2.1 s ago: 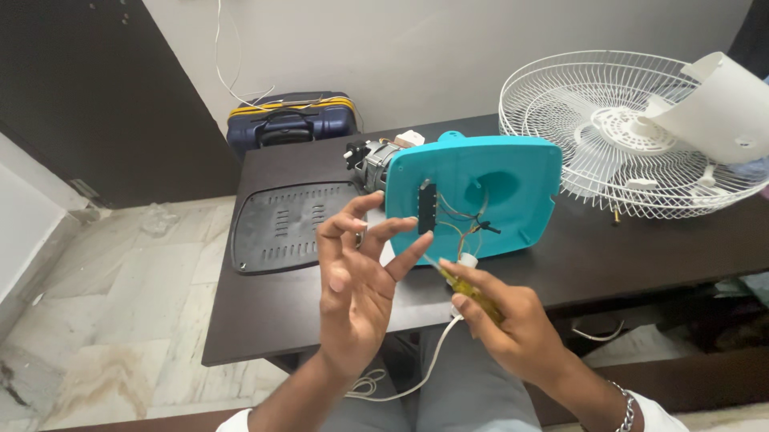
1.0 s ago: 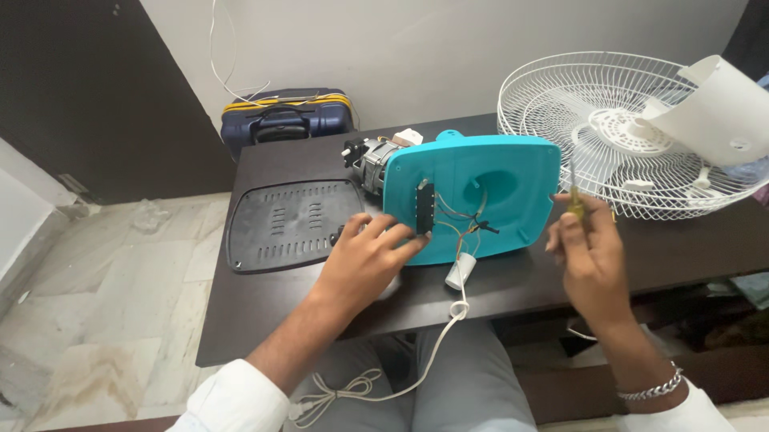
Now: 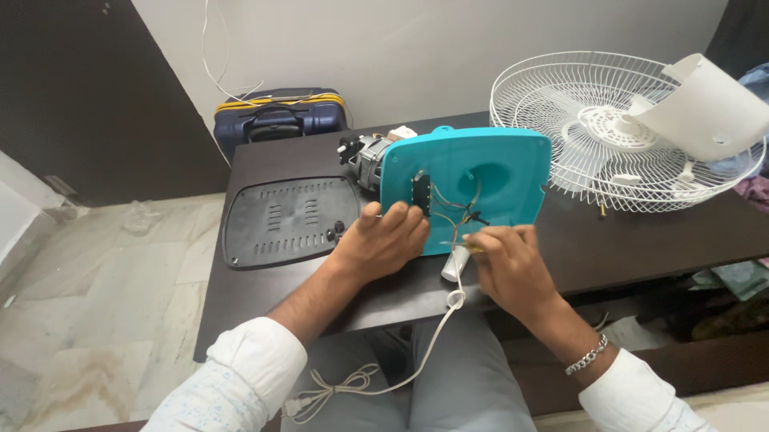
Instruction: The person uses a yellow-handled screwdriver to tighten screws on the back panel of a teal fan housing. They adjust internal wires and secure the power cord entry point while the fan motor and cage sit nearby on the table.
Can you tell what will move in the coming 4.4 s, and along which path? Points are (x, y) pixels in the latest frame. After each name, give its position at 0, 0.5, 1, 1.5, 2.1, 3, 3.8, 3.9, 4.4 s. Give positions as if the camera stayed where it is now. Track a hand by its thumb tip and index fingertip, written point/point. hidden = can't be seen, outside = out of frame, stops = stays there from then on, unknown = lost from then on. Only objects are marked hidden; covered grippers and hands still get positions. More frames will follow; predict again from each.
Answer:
yellow-handled screwdriver: (473, 248) (462, 273) (459, 270) (463, 264) (442, 249) (438, 242) stops
left hand: (420, 228)/(413, 231) (420, 266)/(411, 257) (411, 280)/(412, 274) (408, 233)/(402, 205) (407, 227)/(406, 219) (407, 228)/(406, 219) (404, 232)/(407, 222) stops
right hand: (472, 250)/(468, 238) (430, 272)/(422, 262) (429, 278)/(420, 276) (461, 267)/(457, 251) (436, 250)/(430, 239) (436, 245)/(434, 231) stops

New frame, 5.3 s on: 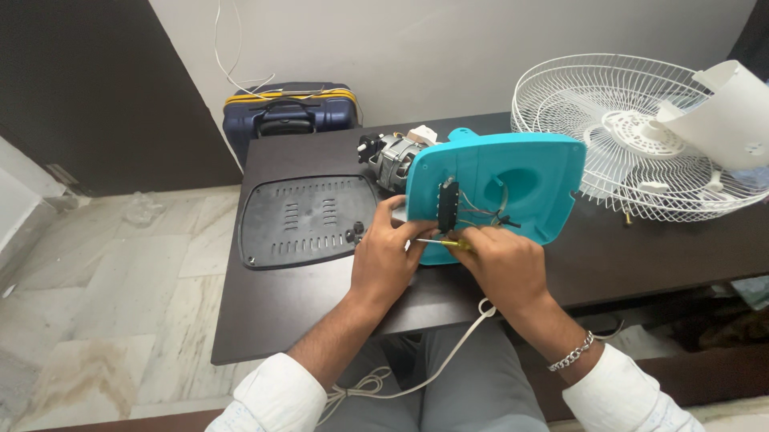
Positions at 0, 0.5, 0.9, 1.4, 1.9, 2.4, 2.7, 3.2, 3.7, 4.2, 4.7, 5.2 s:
yellow-handled screwdriver: (457, 245) (458, 244) (458, 247) (456, 248) (460, 247) (459, 247) (458, 243) (486, 249) (477, 269) (470, 255) stops
left hand: (433, 236)/(433, 224) (427, 246)/(431, 220) (429, 244)/(430, 220) (428, 245)/(431, 220) (430, 247)/(434, 219) (431, 243)/(433, 221) (425, 244)/(433, 218) (432, 248)/(429, 222) (440, 244)/(444, 227) stops
right hand: (450, 249)/(460, 239) (449, 247)/(467, 241) (456, 250)/(456, 233) (452, 251)/(452, 233) (455, 252)/(454, 235) (453, 252)/(461, 241) (451, 248)/(462, 238) (482, 260)/(484, 228) (476, 279)/(467, 251) stops

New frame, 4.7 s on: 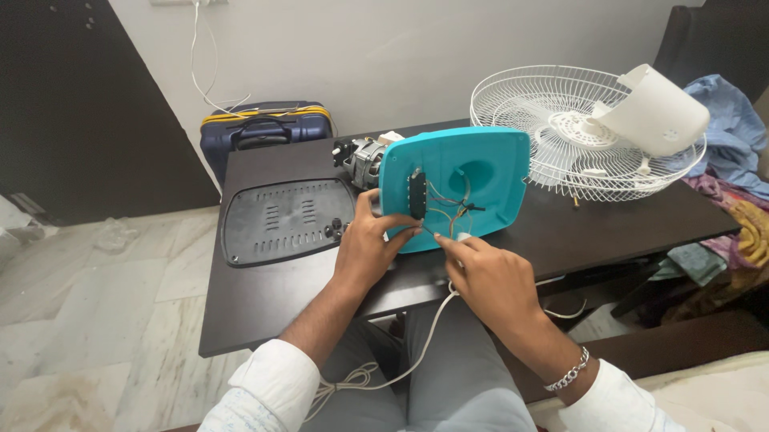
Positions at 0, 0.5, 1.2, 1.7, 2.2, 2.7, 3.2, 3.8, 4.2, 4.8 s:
yellow-handled screwdriver: (442, 244) (441, 242) (441, 245) (441, 247) (457, 254) (447, 265) (438, 261) (442, 259) (440, 259) (441, 251)
left hand: (419, 234)/(415, 221) (419, 234)/(416, 224) (421, 240)/(417, 216) (422, 239)/(422, 230) (398, 228)/(403, 216) (416, 239)/(411, 212) (414, 238)/(408, 212) (414, 237)/(408, 213) (415, 237)/(405, 209) (413, 232)/(411, 226)
right hand: (448, 259)/(438, 237) (448, 263)/(438, 240) (441, 254)/(457, 250) (436, 247)/(451, 223) (452, 259)/(449, 246) (438, 263)/(436, 250) (427, 261)/(441, 257) (430, 254)/(444, 252) (427, 255)/(440, 252) (429, 267)/(440, 233)

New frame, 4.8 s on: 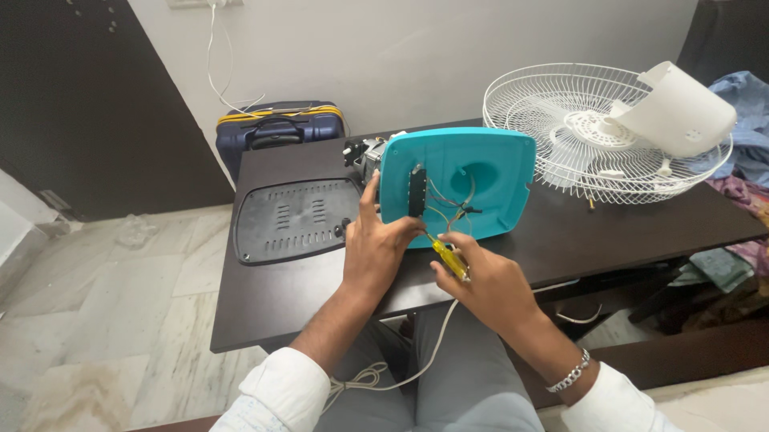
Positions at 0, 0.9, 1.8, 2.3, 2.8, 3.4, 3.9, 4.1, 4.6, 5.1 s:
yellow-handled screwdriver: (447, 254) (432, 254) (439, 246) (439, 252) (430, 253) (429, 256) (427, 257) (424, 258) (427, 256) (429, 255)
right hand: (435, 270)/(447, 236) (443, 281)/(424, 269) (452, 275)/(439, 264) (445, 278)/(432, 269) (444, 290)/(429, 280) (439, 291)/(423, 290) (428, 288)/(416, 290) (432, 301)/(416, 290) (440, 294)/(427, 288) (446, 290)/(438, 283)

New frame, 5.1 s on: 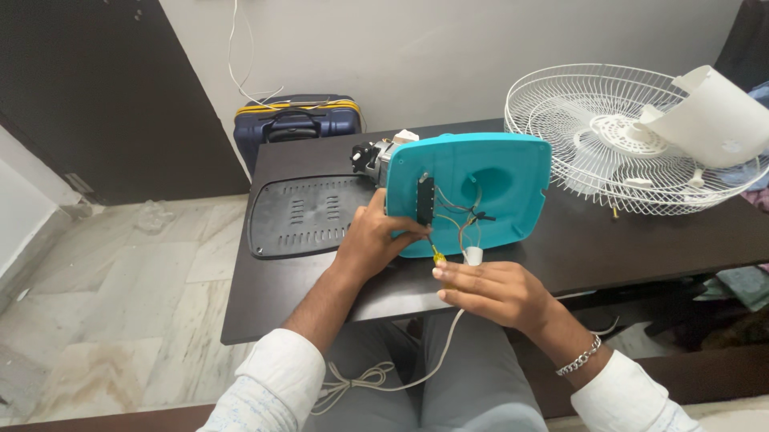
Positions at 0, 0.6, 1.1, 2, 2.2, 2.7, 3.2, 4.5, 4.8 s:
yellow-handled screwdriver: (439, 259) (435, 254) (437, 264) (441, 272) (454, 259) (451, 271) (456, 269) (441, 253) (441, 255)
right hand: (454, 296)/(445, 289) (441, 291)/(435, 277) (445, 290)/(430, 294) (446, 302)/(461, 286) (460, 286)/(476, 271) (453, 293)/(472, 285) (455, 287)/(476, 281) (453, 281)/(439, 275) (440, 280)/(440, 274)

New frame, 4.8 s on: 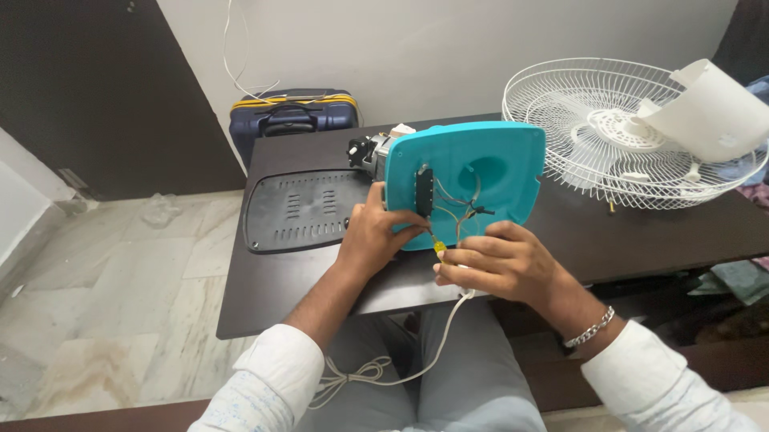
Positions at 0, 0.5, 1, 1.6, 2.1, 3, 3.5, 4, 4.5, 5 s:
right hand: (438, 275)/(438, 268) (460, 270)/(440, 260) (444, 273)/(426, 265) (453, 276)/(431, 272) (456, 280)/(451, 268) (454, 282)/(455, 271) (453, 287)/(442, 288) (455, 278)/(445, 279) (446, 288)/(436, 291) (443, 283)/(435, 283)

